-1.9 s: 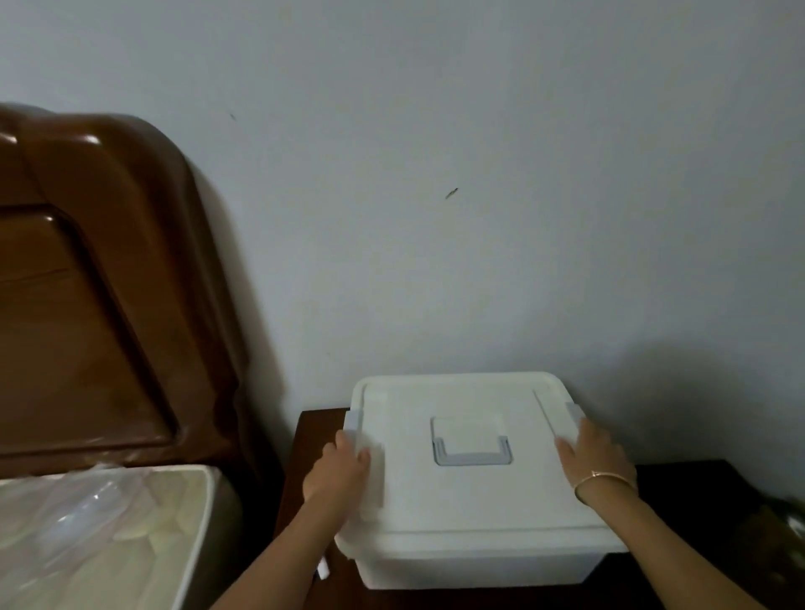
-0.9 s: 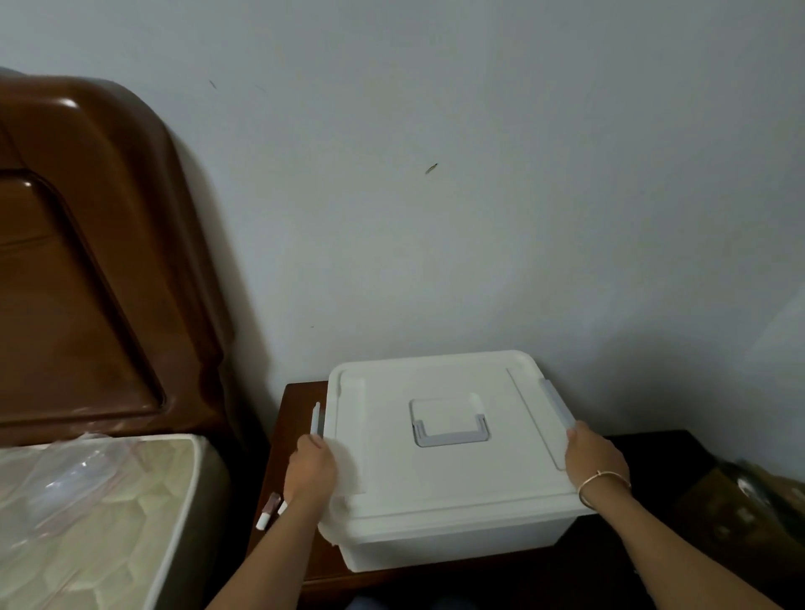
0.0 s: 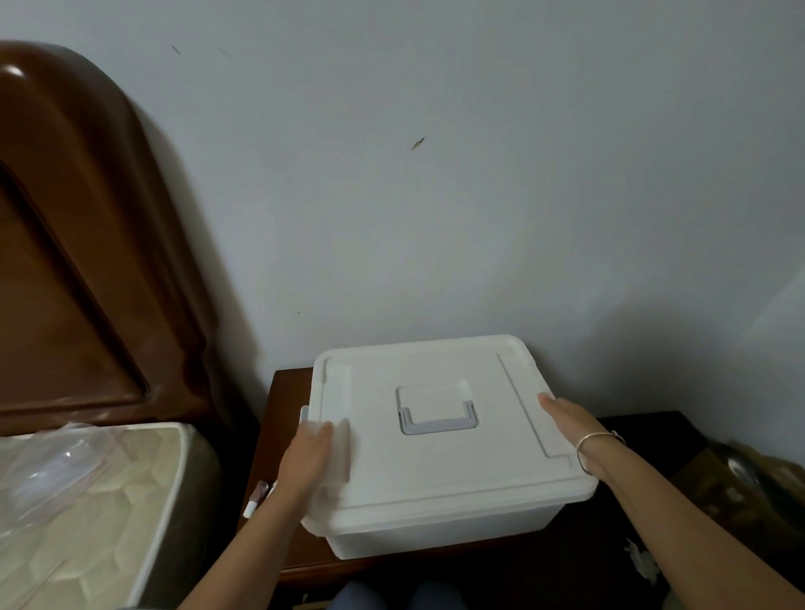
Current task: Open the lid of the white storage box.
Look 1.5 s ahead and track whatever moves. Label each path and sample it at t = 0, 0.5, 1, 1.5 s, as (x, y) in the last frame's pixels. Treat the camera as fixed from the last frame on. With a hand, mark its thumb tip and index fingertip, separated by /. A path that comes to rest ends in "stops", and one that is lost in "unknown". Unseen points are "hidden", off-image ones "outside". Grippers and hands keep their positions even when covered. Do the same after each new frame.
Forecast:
white storage box lid: (438, 428) (437, 326) (409, 267) (400, 308)
left hand: (326, 421)/(321, 417) (313, 310)/(321, 304) (316, 280)/(315, 269) (321, 315)/(328, 310)
right hand: (536, 393)/(541, 400) (562, 329)/(547, 333) (490, 283)/(492, 275) (469, 316)/(473, 308)

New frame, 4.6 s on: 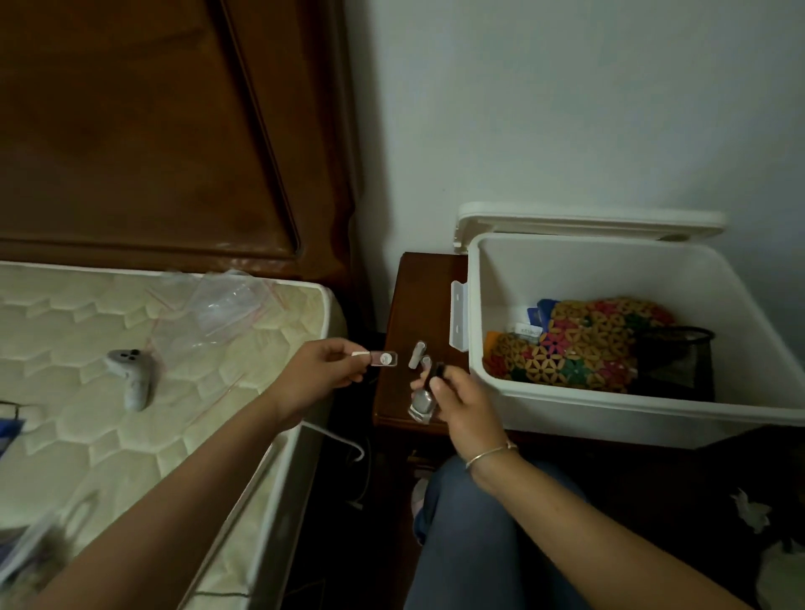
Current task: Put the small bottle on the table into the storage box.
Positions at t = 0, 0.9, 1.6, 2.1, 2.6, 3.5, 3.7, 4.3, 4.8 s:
mauve nail polish bottle with white cap: (376, 358) (516, 294) (491, 296) (480, 297) stops
silver nail polish bottle with black cap: (425, 399) (632, 304) (619, 292) (575, 288) (498, 289) (493, 296) stops
left hand: (369, 357)/(371, 362) (520, 283)/(515, 289) (487, 290)/(488, 291) (490, 284)/(489, 273) (483, 274)/(485, 269) (480, 277)/(476, 257) stops
right hand: (434, 380)/(418, 377) (631, 291)/(620, 280) (609, 289)/(608, 278) (568, 285)/(566, 275) (499, 291)/(492, 293) (483, 300)/(491, 302) (481, 298)/(492, 300) (497, 306)/(500, 306) (498, 304)/(498, 307)

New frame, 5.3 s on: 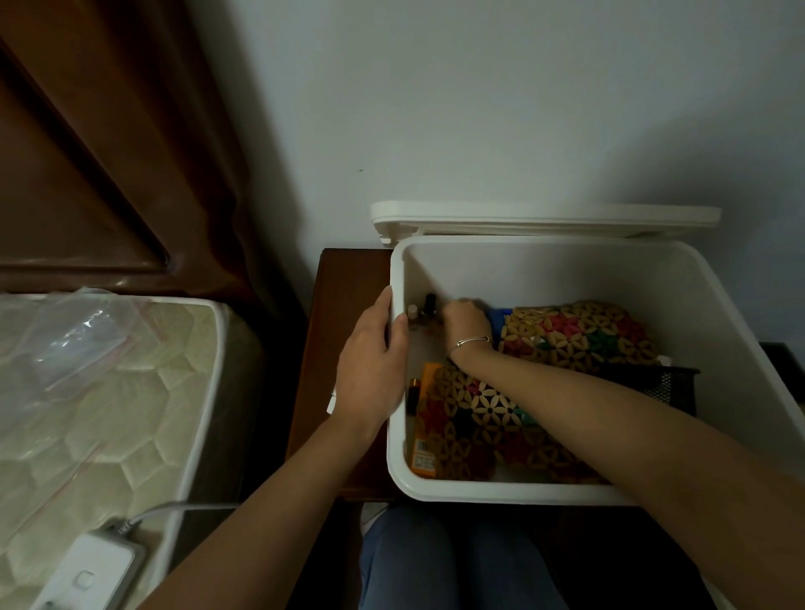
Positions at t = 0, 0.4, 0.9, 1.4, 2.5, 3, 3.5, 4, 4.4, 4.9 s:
white nail polish bottle: (332, 401) (332, 401) (332, 401) (332, 401) (332, 393) (216, 478) (336, 547) (464, 330) (450, 331) (433, 332)
pink nail polish bottle with white cap: (355, 421) (355, 421) (355, 421) (355, 421) (352, 411) (277, 526) (510, 587) (601, 348) (605, 353) (601, 356)
left hand: (403, 309)/(398, 278) (403, 309)/(404, 279) (403, 310)/(409, 286) (249, 450)/(247, 417) (329, 393)/(321, 393) (214, 466)/(214, 471) (324, 512)/(334, 497) (459, 325)/(461, 319) (433, 312)/(432, 310) (429, 312)/(428, 309)
right hand: (447, 316)/(445, 320) (416, 314)/(432, 322) (424, 323)/(442, 333) (315, 538)/(339, 519) (354, 403)/(370, 403) (269, 518)/(277, 526) (498, 567)/(479, 530) (579, 347)/(581, 335) (592, 349)/(589, 337) (585, 351)/(583, 342)

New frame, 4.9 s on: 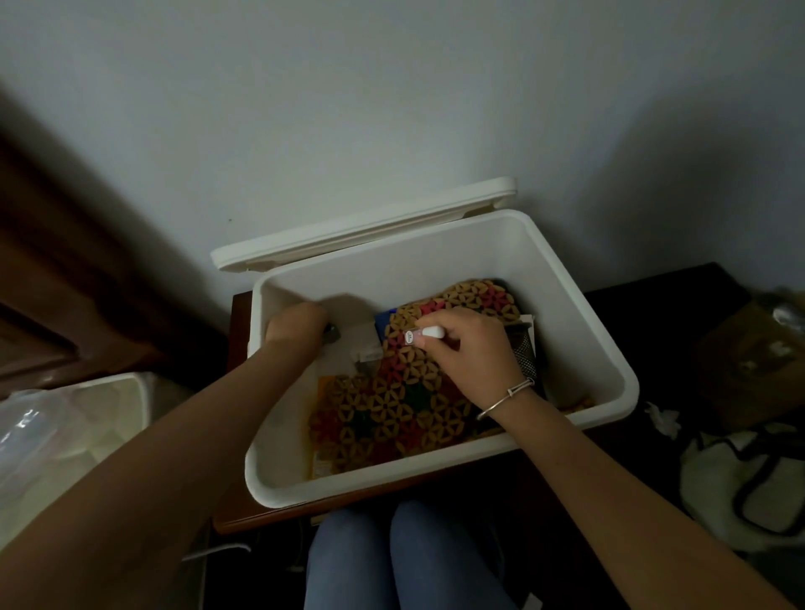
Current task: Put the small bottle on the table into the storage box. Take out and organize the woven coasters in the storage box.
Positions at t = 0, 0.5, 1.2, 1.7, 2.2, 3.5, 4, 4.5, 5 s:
white storage box: (425, 357) (425, 357) (425, 357) (425, 357) (425, 357) (411, 373) (408, 370) (376, 374) (365, 373)
white nail polish bottle: (280, 360) (262, 368) stops
pink nail polish bottle with white cap: (424, 335) (384, 360) (310, 341) (305, 342) (313, 338) (278, 360) stops
left hand: (310, 332)/(315, 329) (261, 355)/(261, 342) (253, 354)/(246, 327) (252, 354)/(250, 327) (255, 353)/(247, 327) (262, 388)/(253, 356) (258, 385)/(246, 344) (232, 393)/(229, 362) (229, 388)/(216, 359)
right hand: (414, 334)/(415, 326) (390, 357)/(393, 345) (327, 331)/(327, 334) (318, 335)/(323, 333) (333, 335)/(342, 335) (594, 343)/(598, 304) (598, 344)/(596, 306) (567, 348)/(566, 310) (529, 316)/(530, 320)

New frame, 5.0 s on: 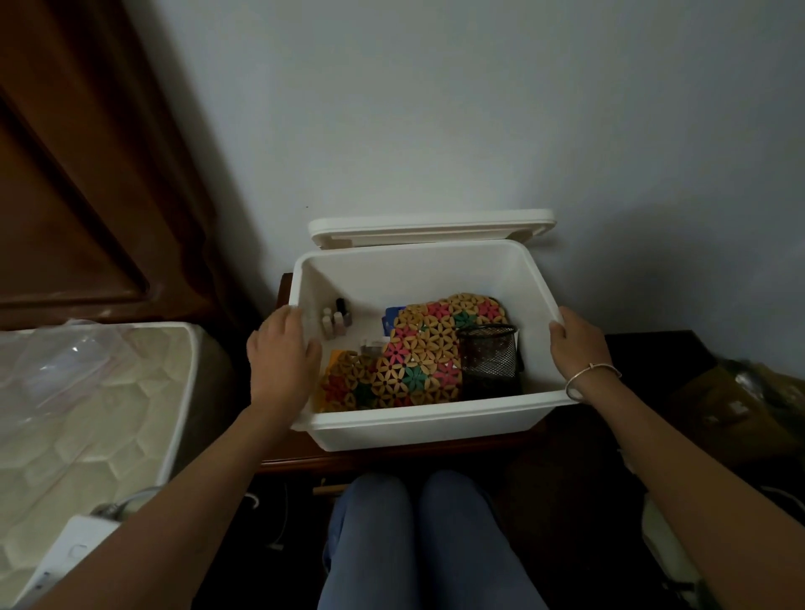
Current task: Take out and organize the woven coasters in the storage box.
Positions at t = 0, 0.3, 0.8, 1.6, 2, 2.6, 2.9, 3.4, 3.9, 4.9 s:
woven flower-pattern coaster: (453, 319) (453, 319) (463, 311) (399, 301) (380, 299) (389, 356) (372, 384) (371, 377) (387, 380) (392, 384)
left hand: (309, 336)/(300, 311) (412, 316)/(402, 316) (455, 321)/(418, 308) (376, 289)/(382, 290) (350, 292)/(356, 277) (354, 327)/(375, 322) (342, 322)/(351, 325) (333, 334)/(342, 330) (355, 363)/(354, 339) (360, 358)/(369, 340)
right hand: (556, 323)/(555, 328) (554, 322)/(557, 323) (553, 322)/(558, 314) (554, 319)/(559, 318) (540, 312)/(540, 298) (449, 306)/(414, 309) (395, 370)/(430, 310) (403, 351)/(418, 339) (434, 337)/(439, 341) (428, 343)/(428, 334)

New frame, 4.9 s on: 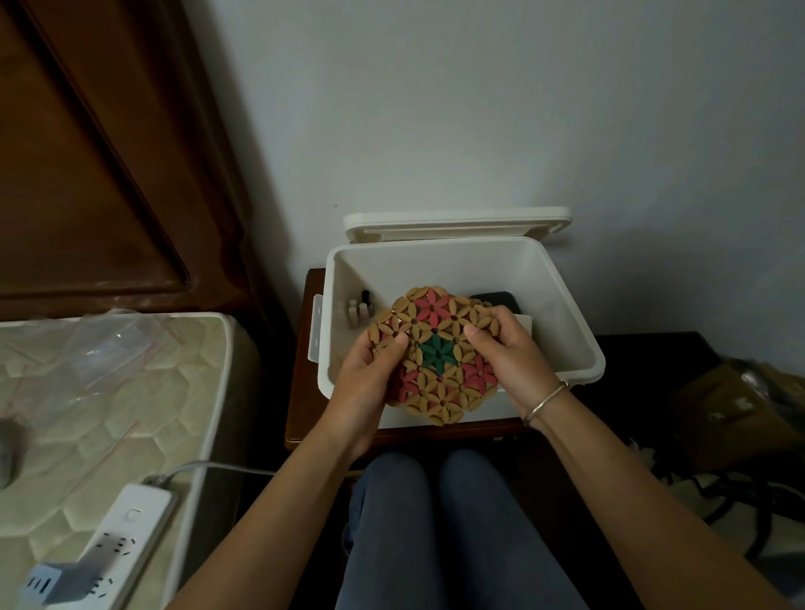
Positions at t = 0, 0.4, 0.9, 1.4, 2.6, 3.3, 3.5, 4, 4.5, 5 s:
woven flower-pattern coaster: (436, 353) (427, 363) (327, 318) (322, 323) (324, 321) (373, 350) (392, 410) (431, 443) (439, 440) (418, 394)
woven flower-pattern coaster: (436, 363) (436, 363) (436, 363) (441, 358) (441, 302) (444, 336) (441, 359) (452, 365) (437, 362) (483, 316)
left hand: (404, 334)/(409, 320) (407, 359)/(417, 353) (317, 315)/(313, 303) (310, 321)/(305, 311) (314, 319)/(307, 310) (368, 326)/(394, 319) (361, 340)/(402, 338) (353, 358)/(414, 359) (369, 361)/(413, 356) (365, 367)/(399, 358)
right hand: (463, 323)/(463, 315) (452, 329)/(465, 294) (447, 314)/(441, 307) (422, 363)/(413, 333) (448, 294)/(452, 283) (463, 303)/(467, 297) (466, 324)/(463, 315) (467, 326)/(459, 318) (458, 320)/(449, 317) (517, 288)/(484, 284)

